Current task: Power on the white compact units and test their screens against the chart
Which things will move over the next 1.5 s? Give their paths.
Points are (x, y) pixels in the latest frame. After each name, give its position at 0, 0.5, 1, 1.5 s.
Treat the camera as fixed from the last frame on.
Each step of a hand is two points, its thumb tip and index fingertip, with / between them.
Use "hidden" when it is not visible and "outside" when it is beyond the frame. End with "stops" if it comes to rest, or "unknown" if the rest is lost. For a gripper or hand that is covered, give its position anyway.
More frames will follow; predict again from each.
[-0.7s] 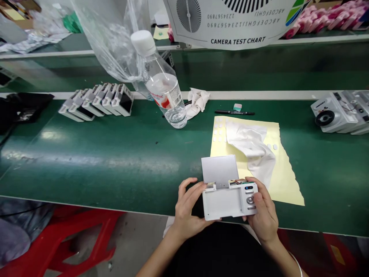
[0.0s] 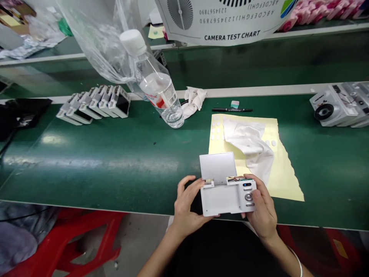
right hand: (252, 187)/(244, 177) (261, 186)/(244, 176) (260, 186)/(243, 176) (258, 184)/(243, 177)

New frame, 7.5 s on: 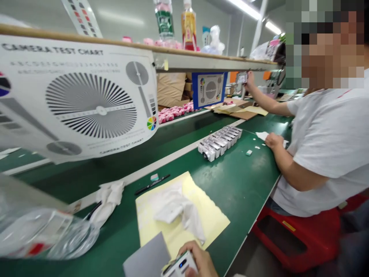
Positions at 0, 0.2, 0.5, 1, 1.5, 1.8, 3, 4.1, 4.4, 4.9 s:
white compact camera with flip screen: (176, 269) outside outside outside outside outside outside outside outside outside
right hand: (185, 273)/(179, 261) (192, 269)/(184, 258) (196, 267)/(190, 253) (197, 270)/(189, 255) (198, 266)/(189, 256) (197, 260)/(188, 256) (198, 261)/(187, 258) (201, 250)/(189, 254) (198, 251)/(186, 257) (196, 251)/(185, 257)

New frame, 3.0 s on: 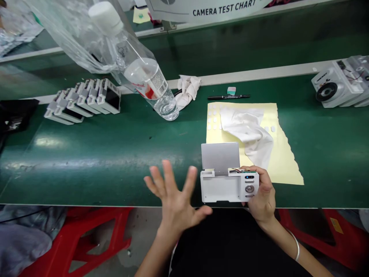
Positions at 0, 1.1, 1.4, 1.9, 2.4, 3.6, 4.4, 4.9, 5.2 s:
white compact camera with flip screen: (229, 187) (231, 188) (230, 186) (229, 186) (229, 185) (227, 184) (223, 191) (237, 198) (334, 210)
left hand: (218, 210)/(195, 168) (220, 204)/(207, 174) (219, 201)/(206, 173) (219, 199)/(206, 172) (215, 191)/(205, 168) (212, 190)/(204, 169) (176, 179)/(187, 152) (179, 181)/(189, 153) (209, 182)/(210, 167)
right hand: (267, 183)/(245, 171) (273, 179)/(245, 169) (270, 177)/(243, 169) (269, 176)/(242, 169) (264, 180)/(243, 169) (241, 186)/(243, 168) (248, 175)/(234, 170) (255, 171)/(241, 167) (261, 171)/(224, 176)

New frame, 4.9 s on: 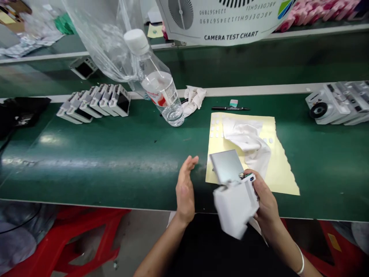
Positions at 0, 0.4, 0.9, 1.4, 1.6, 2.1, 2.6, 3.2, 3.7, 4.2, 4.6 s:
white compact camera with flip screen: (236, 205) (327, 219) (304, 212) (228, 220) (211, 211) (217, 190) (216, 192) stops
left hand: (183, 183)/(192, 158) (210, 187)/(211, 173) (208, 186)/(211, 172) (161, 187)/(199, 166) (148, 186)/(195, 169) (224, 260)/(216, 197) (209, 203)/(199, 177) (209, 208)/(197, 183) (209, 208)/(199, 183) (210, 206)/(200, 184) (210, 209)/(199, 183)
right hand: (254, 178)/(241, 174) (260, 179)/(224, 183) (269, 180)/(241, 173) (239, 182)/(225, 182) (228, 188)/(217, 184) (231, 176)/(225, 173) (231, 183)/(227, 173) (221, 197)/(227, 173) (224, 193)/(227, 175) (222, 193)/(227, 176) (233, 184)/(226, 175)

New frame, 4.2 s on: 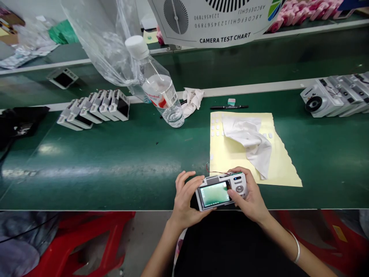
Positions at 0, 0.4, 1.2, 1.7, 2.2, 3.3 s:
white compact camera with flip screen: (222, 192) (220, 191) (222, 191) (222, 190) (224, 187) (223, 212)
left hand: (216, 203)/(204, 181) (216, 205)/(204, 180) (216, 204)/(204, 179) (224, 190)/(207, 174) (224, 207)/(194, 165) (213, 246)/(215, 173)
right hand: (226, 189)/(230, 172) (237, 180)/(230, 171) (237, 185)/(232, 168) (238, 187)/(232, 175) (240, 182)/(235, 170) (244, 198)/(235, 189)

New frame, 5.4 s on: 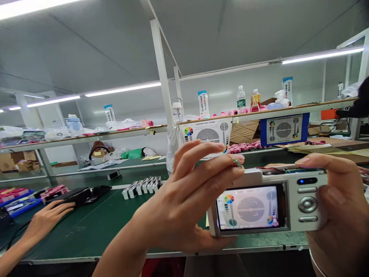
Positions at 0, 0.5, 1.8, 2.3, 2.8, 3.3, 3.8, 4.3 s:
white compact camera with flip screen: (268, 202) (266, 202) (264, 199) (260, 194) (239, 178) (213, 174) (213, 193) (213, 194)
left hand: (240, 229)/(241, 175) (234, 221)/(240, 174) (233, 218)/(239, 174) (235, 217)/(235, 170) (221, 188)/(221, 157) (205, 182)/(208, 163) (207, 203)/(209, 187) (208, 203)/(208, 186)
right hand: (310, 184)/(300, 164) (302, 184)/(306, 167) (300, 178)/(300, 167) unknown

